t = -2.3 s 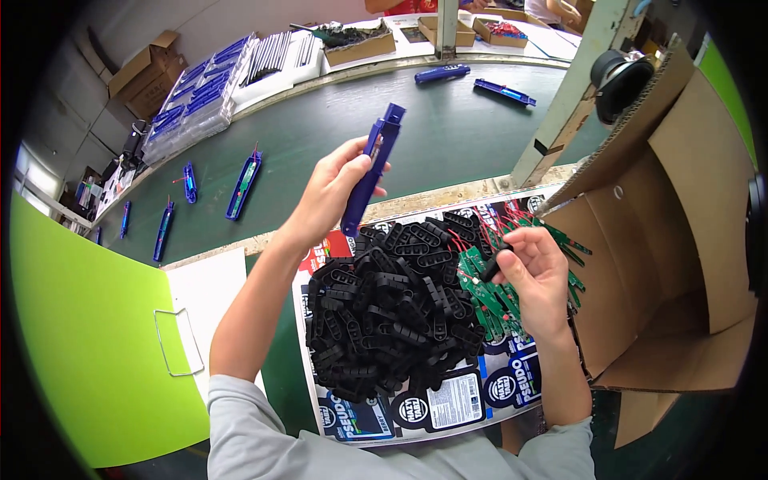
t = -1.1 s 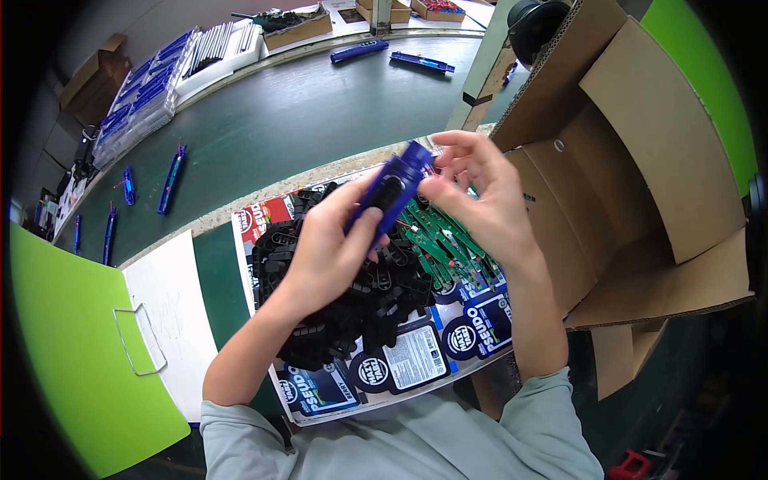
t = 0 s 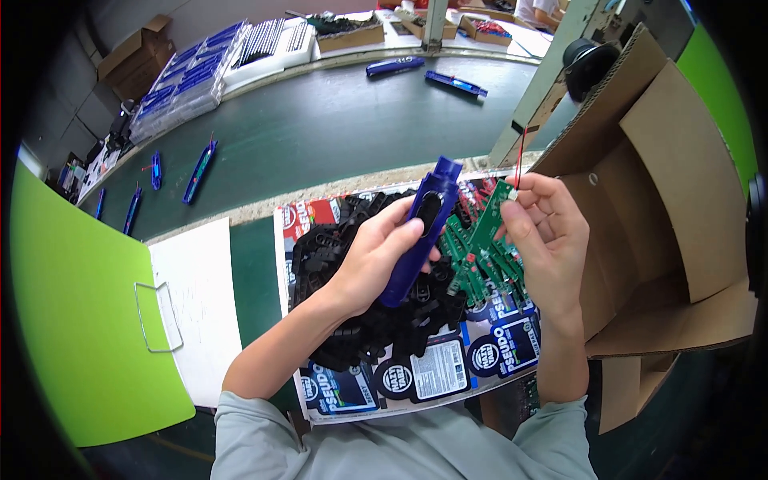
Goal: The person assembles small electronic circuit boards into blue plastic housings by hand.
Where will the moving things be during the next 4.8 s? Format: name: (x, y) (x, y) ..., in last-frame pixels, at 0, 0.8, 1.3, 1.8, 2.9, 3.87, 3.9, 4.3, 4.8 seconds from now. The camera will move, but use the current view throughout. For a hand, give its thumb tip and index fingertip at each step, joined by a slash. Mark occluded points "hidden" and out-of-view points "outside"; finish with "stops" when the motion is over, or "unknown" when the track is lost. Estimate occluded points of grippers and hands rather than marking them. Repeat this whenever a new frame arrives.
blue plastic housing: (421, 230) (405, 227) (449, 229) (404, 182) (231, 163) stops
blue plastic housing: (395, 66) (395, 66) (395, 66) (395, 66) (395, 66) (359, 58) (358, 61) (365, 76) (475, 181)
black oval button insert: hidden hidden hidden hidden (428, 273) (425, 263) (425, 263) (441, 244) (470, 222)
green circuit board with red wires: (488, 222) (422, 239) (441, 218) (407, 177) hidden (244, 148) stops
left hand: (420, 221)/(434, 204) (412, 209)/(436, 193) (437, 235)/(448, 200) (401, 193)/(410, 171) (316, 105)/(311, 87) (337, 117)/(332, 115) (340, 121)/(332, 120) (343, 134)/(343, 124) (434, 205)/(447, 184)
right hand: (498, 210)/(505, 178) (445, 225)/(450, 198) (449, 217)/(484, 183) (447, 210)/(462, 181) (421, 282)/(423, 266) (414, 278)/(421, 253) (414, 277)/(420, 253) (436, 247)/(442, 232) (479, 223)/(485, 210)

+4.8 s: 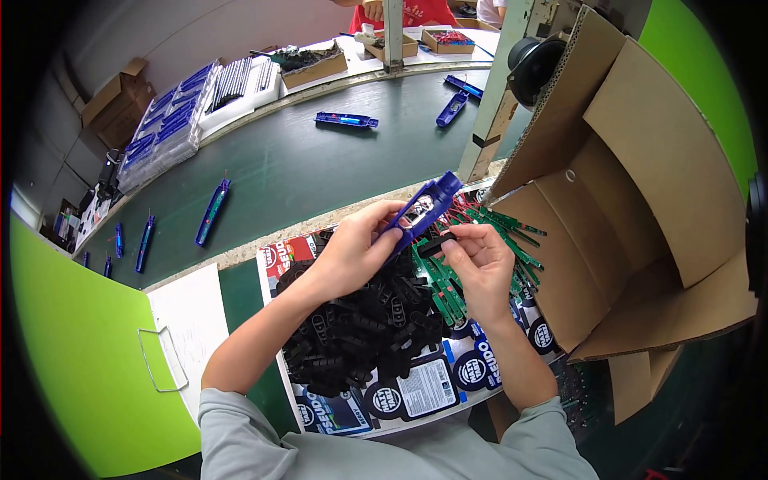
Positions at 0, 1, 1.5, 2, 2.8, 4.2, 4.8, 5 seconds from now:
blue plastic housing: (416, 214) (444, 265) (451, 256) (456, 219) (441, 229) (385, 236) stops
black oval button insert: (436, 245) (453, 242) (449, 240) (445, 235) (435, 232) (412, 221) (411, 214) hidden
left hand: (399, 233)/(410, 210) (395, 253)/(403, 224) (407, 252)/(415, 224) (422, 244)/(432, 216) (417, 243)/(422, 223) (391, 232)/(409, 214) stops
right hand: (445, 245)/(449, 231) (450, 248)/(446, 228) (449, 247)/(453, 229) (461, 241)/(461, 223) (460, 237)/(488, 192) (433, 230)/(442, 203) (421, 234)/(428, 207) (421, 227)/(427, 202)

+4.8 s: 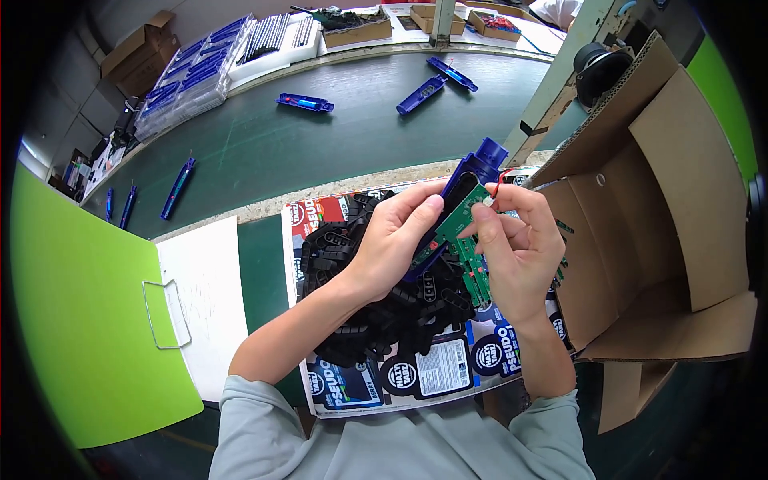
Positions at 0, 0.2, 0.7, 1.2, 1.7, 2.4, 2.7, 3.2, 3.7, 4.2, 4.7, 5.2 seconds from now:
blue plastic housing: (456, 206) (458, 210) (476, 211) (451, 188) (396, 139) (278, 133) (255, 149) stops
blue plastic housing: (421, 95) (421, 95) (421, 95) (421, 95) (421, 95) (421, 95) (421, 95) (390, 74) (450, 175) (455, 202) (442, 191) (433, 194)
black oval button insert: hidden hidden hidden hidden hidden hidden hidden (463, 226) (459, 179) (457, 207) (434, 190) (423, 195)
green circuit board with red wires: (456, 221) (455, 214) (478, 203) (452, 181) (401, 132) (280, 130) (261, 141) stops
left hand: (440, 199)/(459, 187) (438, 201)/(458, 190) (452, 226)/(462, 197) (422, 209)/(431, 180) (368, 166)/(372, 144) (265, 158)/(265, 145) (330, 121)/(328, 109) (341, 126)/(347, 114) (416, 202)/(430, 181) (434, 215)/(430, 205) (415, 206)/(415, 193) (409, 209)/(409, 201)
right hand: (474, 212)/(485, 187) (473, 206)/(486, 182) (467, 202)/(517, 156) (463, 205)/(469, 186) (460, 214)/(466, 197) (429, 238)/(425, 224) (441, 243)/(433, 220) (471, 230)/(473, 214) (474, 181)/(482, 174) (473, 198)/(509, 169) (496, 199)/(512, 184) (455, 240)/(459, 220)

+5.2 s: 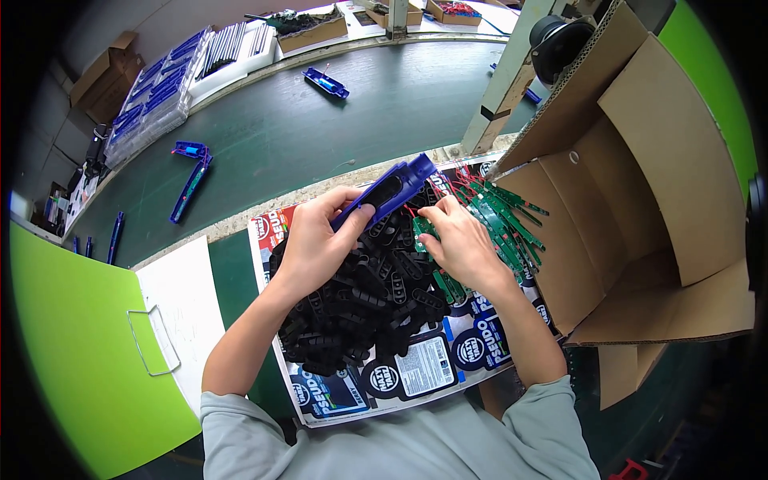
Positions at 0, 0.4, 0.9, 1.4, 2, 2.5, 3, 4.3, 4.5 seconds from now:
blue plastic housing: (384, 196) (400, 200) (454, 208) (456, 209) (432, 207) (402, 205) (416, 206) (434, 203) (349, 142)
black oval button insert: (383, 193) (402, 196) (453, 201) (458, 196) (432, 198) (415, 182) (427, 186) hidden hidden
green circuit board with red wires: hidden (448, 219) (468, 223) (489, 227) (509, 220) (442, 238) (423, 228) (432, 196) (349, 136)
left hand: (369, 210)/(370, 201) (393, 214)/(399, 213) (445, 217)/(450, 216) (449, 209)/(455, 212) (421, 215)/(426, 218) (383, 194)/(409, 183) (393, 200)/(422, 184) (414, 224)/(422, 198) (341, 163)/(347, 144)
right hand: (425, 235)/(427, 214) (441, 228)/(448, 205) (453, 223)/(460, 198) (480, 211)/(489, 187) (510, 200)/(505, 185) (477, 220)/(491, 186) (451, 209)/(464, 183) (437, 196)/(453, 161) (455, 207)/(462, 185)

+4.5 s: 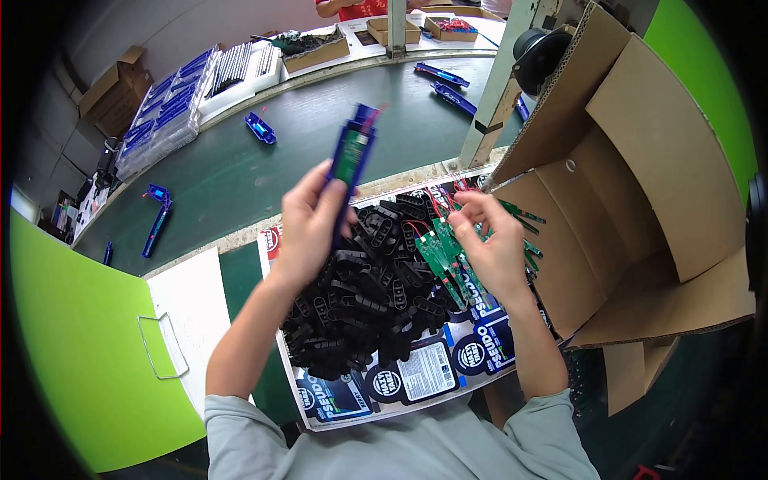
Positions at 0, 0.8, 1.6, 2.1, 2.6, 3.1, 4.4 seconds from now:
blue plastic housing: (348, 162) (266, 176) (234, 197) stops
blue plastic housing: (455, 100) (455, 100) (455, 100) (445, 96) (413, 122) (397, 191) (378, 192)
black oval button insert: hidden hidden (448, 255) (460, 253) (460, 244) (453, 209) (393, 191)
green circuit board with red wires: (349, 156) (268, 174) (238, 189) stops
left hand: (343, 181)/(349, 163) (258, 186)/(254, 176) (427, 137)/(425, 120) (431, 126)/(419, 131) (382, 146)/(389, 134) (395, 207)/(400, 197) (382, 205)/(384, 195)
right hand: (450, 219)/(456, 198) (417, 241)/(422, 229) (446, 258)/(448, 240) (455, 257)/(459, 238) (462, 243)/(466, 229) (463, 208)/(472, 196) (435, 238)/(446, 234)

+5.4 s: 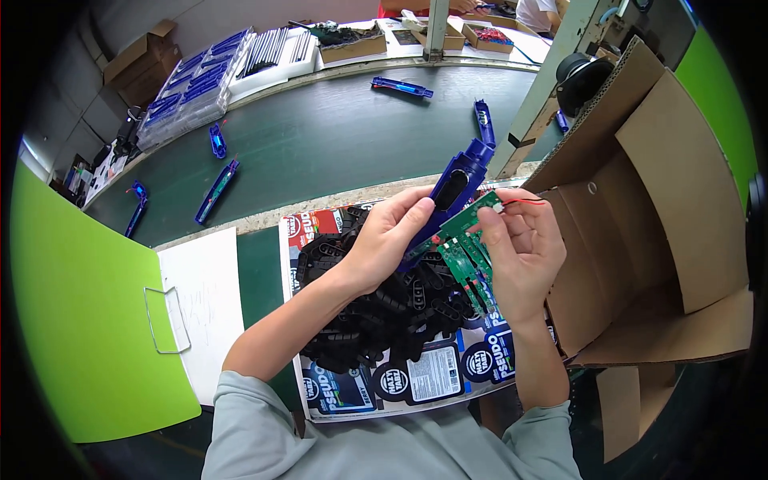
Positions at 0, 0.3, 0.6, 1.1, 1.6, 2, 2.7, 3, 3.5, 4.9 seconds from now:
blue plastic housing: (446, 202) (447, 205) (451, 209) (454, 213) (462, 210) (465, 211) (473, 218) (485, 219) (465, 198) (277, 159)
blue plastic housing: (484, 122) (484, 122) (484, 122) (484, 122) (484, 122) (484, 122) (484, 122) (484, 122) (484, 122) (406, 131)
black oval button insert: (451, 190) (453, 193) (458, 193) (461, 194) (466, 192) (469, 190) hidden hidden hidden hidden
green circuit board with red wires: (458, 224) (450, 224) (452, 222) (455, 223) (475, 224) (473, 227) (483, 227) (494, 210) (468, 192) (281, 154)
left hand: (429, 196)/(446, 188) (431, 203)/(447, 192) (434, 207)/(450, 191) (437, 209)/(456, 196) (440, 204)/(463, 192) (442, 206)/(466, 194) (450, 209)/(470, 196) (460, 231)/(471, 201) (440, 213)/(450, 186) (394, 141)/(391, 123)
right hand: (483, 213)/(497, 187) (469, 213)/(480, 190) (470, 212)/(476, 190) (473, 211)/(478, 187) (485, 203)/(493, 181) (481, 212)/(489, 187) (482, 210)/(490, 186) (481, 207)/(515, 176) (480, 205)/(495, 180) (462, 273)/(458, 260)

